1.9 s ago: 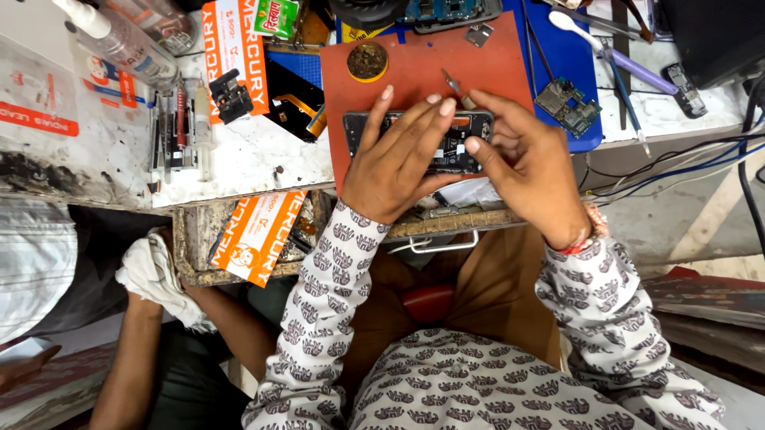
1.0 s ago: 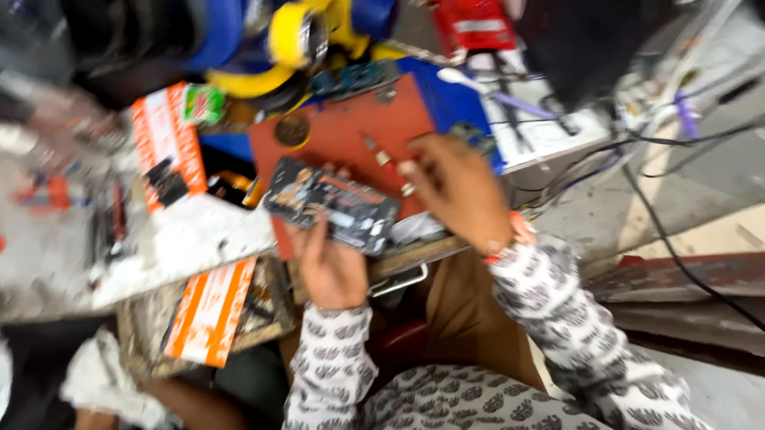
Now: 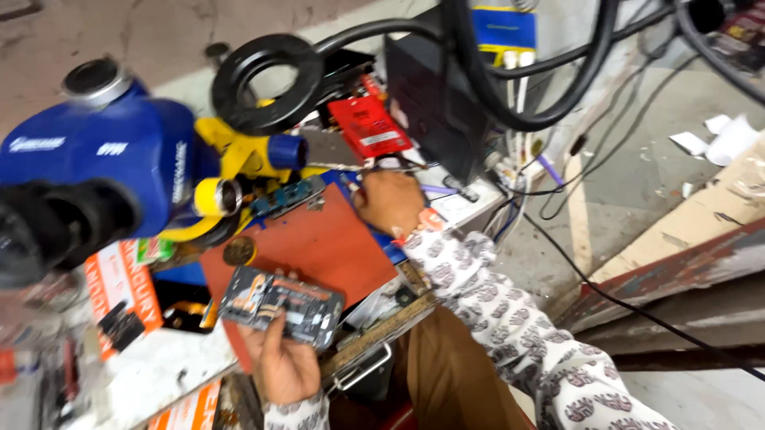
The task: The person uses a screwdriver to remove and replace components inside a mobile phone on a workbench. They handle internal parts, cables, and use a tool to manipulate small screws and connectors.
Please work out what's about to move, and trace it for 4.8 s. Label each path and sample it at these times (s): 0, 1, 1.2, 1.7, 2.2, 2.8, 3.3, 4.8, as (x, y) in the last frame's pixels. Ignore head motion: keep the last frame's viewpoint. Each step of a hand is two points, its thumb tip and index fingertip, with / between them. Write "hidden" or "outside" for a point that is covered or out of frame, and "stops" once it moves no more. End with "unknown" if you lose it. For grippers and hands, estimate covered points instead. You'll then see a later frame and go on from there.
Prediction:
opened black smartphone: (282, 307) (306, 327) (307, 325) (312, 324) (313, 325) (317, 323) (282, 304) (310, 335)
red and white screwdriver: (329, 231) (270, 263) stops
left hand: (285, 314)/(251, 287) (322, 334)/(277, 302) (324, 334)/(275, 300) (329, 334)/(284, 300) (328, 333)/(284, 300) (331, 333)/(290, 299) (293, 309)/(265, 278) (334, 351)/(282, 307)
right hand: (359, 193)/(371, 186) (312, 288)/(313, 280) (313, 287)/(318, 284) (318, 287)/(319, 281) (317, 287)/(324, 283) (320, 286)/(326, 284) (372, 215)/(370, 207) (296, 320)/(289, 300)

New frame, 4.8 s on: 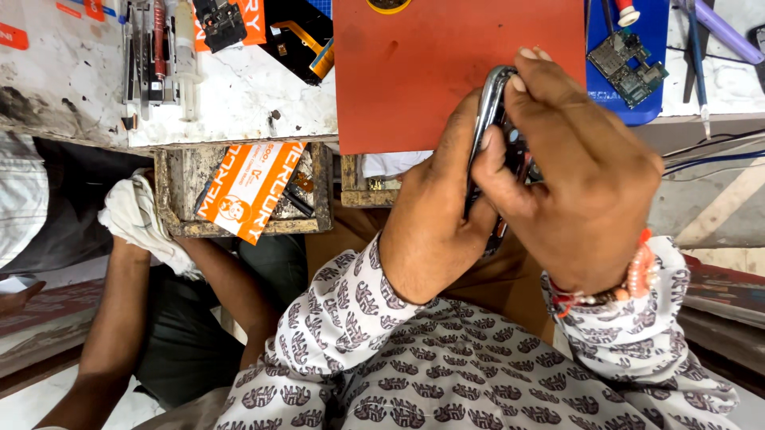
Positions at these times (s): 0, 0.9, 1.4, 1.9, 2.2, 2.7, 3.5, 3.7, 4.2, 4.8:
opened black smartphone: (493, 155) (483, 150) (467, 135) (455, 102) (453, 103) (462, 113) (459, 110) (460, 112) (455, 78) (472, 87)
red and white screwdriver: (624, 6) (624, 6) (624, 6) outside (543, 33) (567, 32) (556, 13) (554, 18) (592, 58) (612, 64)
left hand: (492, 191)/(478, 88) (485, 180)/(462, 89) (468, 139)/(425, 62) (463, 139)/(406, 66) (462, 140)/(405, 71) (447, 132)/(412, 77) (454, 150)/(410, 80) (456, 147)/(413, 81) (462, 113)/(399, 63) (450, 118)/(430, 124)
right hand: (493, 122)/(513, 84) (482, 121)/(497, 89) (636, 17)/(636, 6) outside (566, 50)/(578, 44) (594, 35)/(590, 44) outside/(596, 62) outside/(594, 56) outside/(620, 102) (661, 27)/(613, 99)

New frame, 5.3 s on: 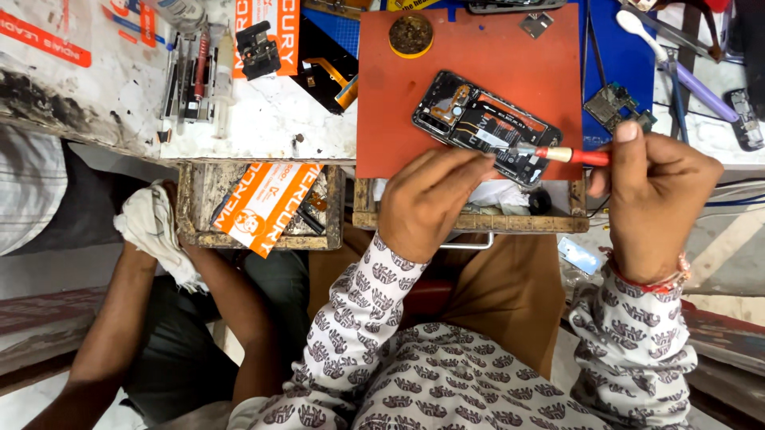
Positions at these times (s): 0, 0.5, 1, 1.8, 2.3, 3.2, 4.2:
red and white screwdriver: (576, 156) (568, 161) (595, 150) (625, 142) (681, 113) (580, 73) (529, 82)
left hand: (483, 178)/(489, 150) (494, 172)/(491, 155) (433, 201)/(447, 194) (465, 156)/(465, 51) (467, 162)/(469, 41) (494, 172)/(461, 45) (494, 176)/(467, 45)
right hand: (626, 121)/(592, 171) (613, 129)/(582, 179) (655, 129)/(613, 166) (671, 158)/(660, 161) (735, 132)/(705, 120) (561, 101)/(647, 48) (497, 100)/(550, 50)

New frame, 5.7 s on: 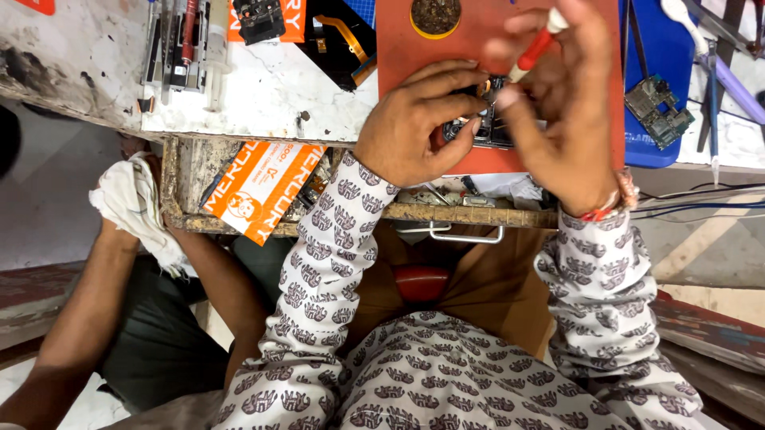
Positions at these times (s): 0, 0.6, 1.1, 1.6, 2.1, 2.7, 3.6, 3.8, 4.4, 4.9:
red and white screwdriver: (530, 56) (546, 59) (577, 44) (541, 56) (565, 37) (552, 24) (496, 91) (481, 118) (483, 121) (470, 86)
left hand: (470, 124)/(483, 103) (475, 123)/(485, 104) (484, 122)/(485, 99) (464, 98)/(473, 83) (480, 122)/(478, 52) (495, 152)/(486, 16) (470, 160)/(485, 22) (464, 164)/(482, 29) (466, 144)/(480, 16) (462, 133)/outside
right hand: (490, 98)/(558, 23) (504, 87)/(575, 7) (546, 71)/(646, 2) (517, 73)/(508, 84) (527, 71)/(613, 16) (530, 47)/outside (474, 114)/(534, 49) (457, 133)/(505, 79) (464, 136)/(500, 84) (453, 107)/(484, 47)

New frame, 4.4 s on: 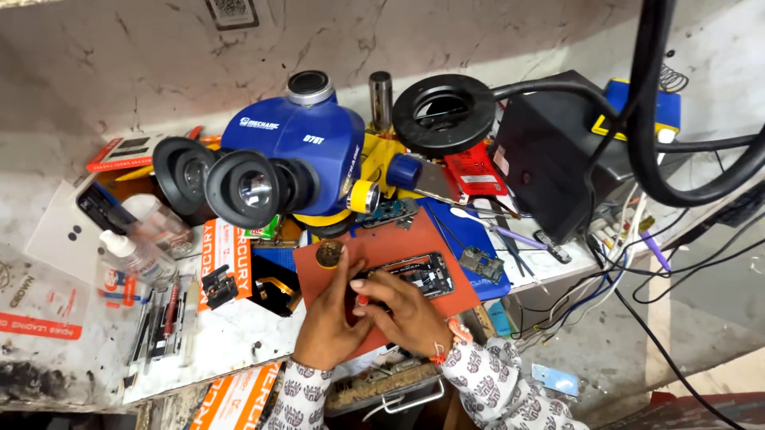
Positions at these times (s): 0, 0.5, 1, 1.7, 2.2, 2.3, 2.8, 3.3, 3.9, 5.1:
red and white screwdriver: (362, 301) (353, 281) (346, 275) (346, 280) (344, 273) (347, 278) (346, 280) (349, 278) (353, 266) (377, 250)
left hand: (370, 315)/(342, 246) (367, 308)/(330, 242) (369, 306)/(322, 261) (360, 304)/(346, 277) (358, 304)/(341, 279) (357, 304)/(341, 278) (359, 308)/(344, 277) (360, 305)/(345, 276) (363, 304)/(345, 277) (351, 304)/(350, 302)
right hand: (360, 312)/(356, 281) (351, 296)/(348, 261) (346, 297)/(338, 260) (342, 298)/(338, 263) (344, 295)/(337, 257) (344, 294)/(335, 257) (341, 300)/(331, 260) (347, 296)/(340, 258) (353, 294)/(349, 246) (365, 268)/(391, 221)

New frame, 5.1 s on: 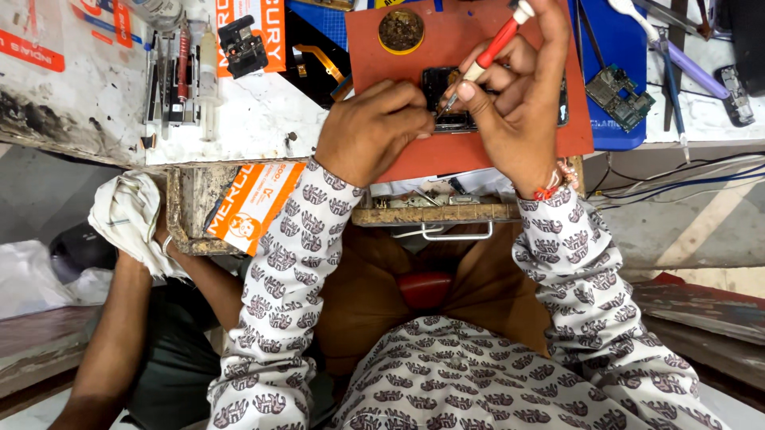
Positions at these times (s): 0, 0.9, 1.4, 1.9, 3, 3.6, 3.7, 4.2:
red and white screwdriver: (488, 56) (512, 44) (523, 36) (496, 46) (466, 73) (451, 95) (451, 99) (445, 95)
left hand: (424, 131)/(423, 128) (429, 128)/(432, 124) (419, 126)/(432, 122) (408, 115)/(407, 110) (408, 111)/(405, 104) (412, 119)/(413, 80) (422, 128)/(408, 65) (434, 138)/(404, 60)
right hand: (458, 82)/(537, 4) (482, 75)/outside (492, 65)/outside (469, 75)/outside (445, 104)/(495, 26) (434, 128)/(457, 75) (427, 120)/(450, 62) (426, 123)/(438, 53)

